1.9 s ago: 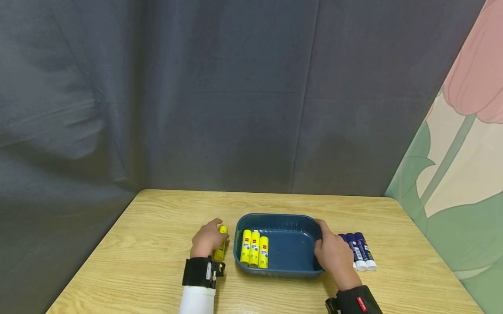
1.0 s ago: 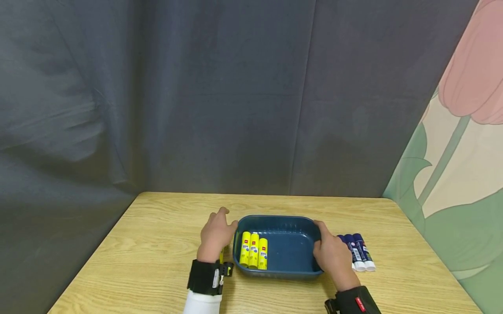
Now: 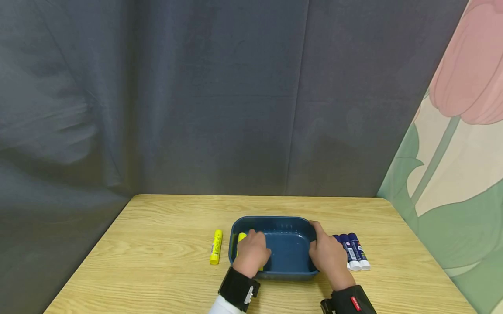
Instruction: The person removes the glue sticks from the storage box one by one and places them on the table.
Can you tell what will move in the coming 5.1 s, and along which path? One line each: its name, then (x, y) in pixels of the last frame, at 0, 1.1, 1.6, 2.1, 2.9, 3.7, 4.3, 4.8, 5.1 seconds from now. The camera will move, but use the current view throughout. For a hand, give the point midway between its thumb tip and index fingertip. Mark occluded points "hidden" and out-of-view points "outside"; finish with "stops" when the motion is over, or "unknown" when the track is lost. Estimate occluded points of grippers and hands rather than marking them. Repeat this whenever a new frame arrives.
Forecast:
yellow glue stick: hidden (267, 255) (266, 255) (266, 255) (266, 254) (266, 253) (262, 250) (257, 244) (251, 238)
left hand: (272, 249) (275, 245) (275, 244) (275, 244) (274, 244) (275, 244) (273, 238) (268, 230) (261, 225)

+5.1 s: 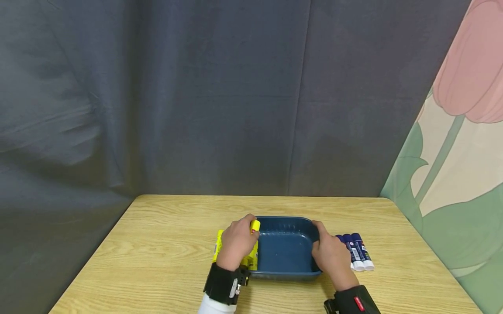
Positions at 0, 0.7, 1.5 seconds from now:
yellow glue stick: (253, 238) (234, 234) (208, 239)
left hand: (263, 225) (244, 219) (216, 225)

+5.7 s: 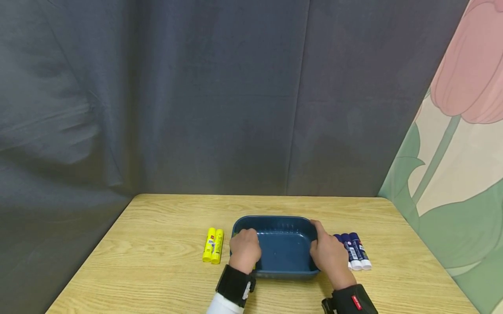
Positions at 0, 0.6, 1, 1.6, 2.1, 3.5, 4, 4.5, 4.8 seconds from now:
left hand: (261, 248) (268, 239) stops

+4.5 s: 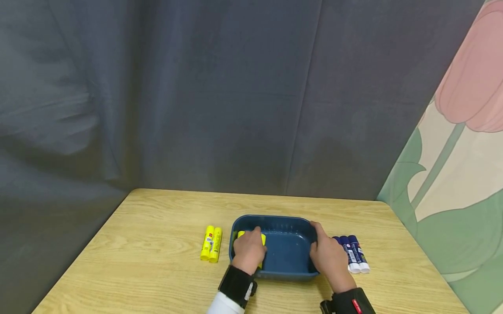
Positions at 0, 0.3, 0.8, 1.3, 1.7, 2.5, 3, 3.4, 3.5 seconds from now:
yellow glue stick: (262, 250) (262, 250) (262, 250) (261, 251) (260, 251) (257, 247) (254, 243) (245, 239) (243, 238)
left hand: (269, 241) (269, 242) (269, 242) (269, 243) (269, 243) (268, 238) (264, 233) (257, 227) (255, 227)

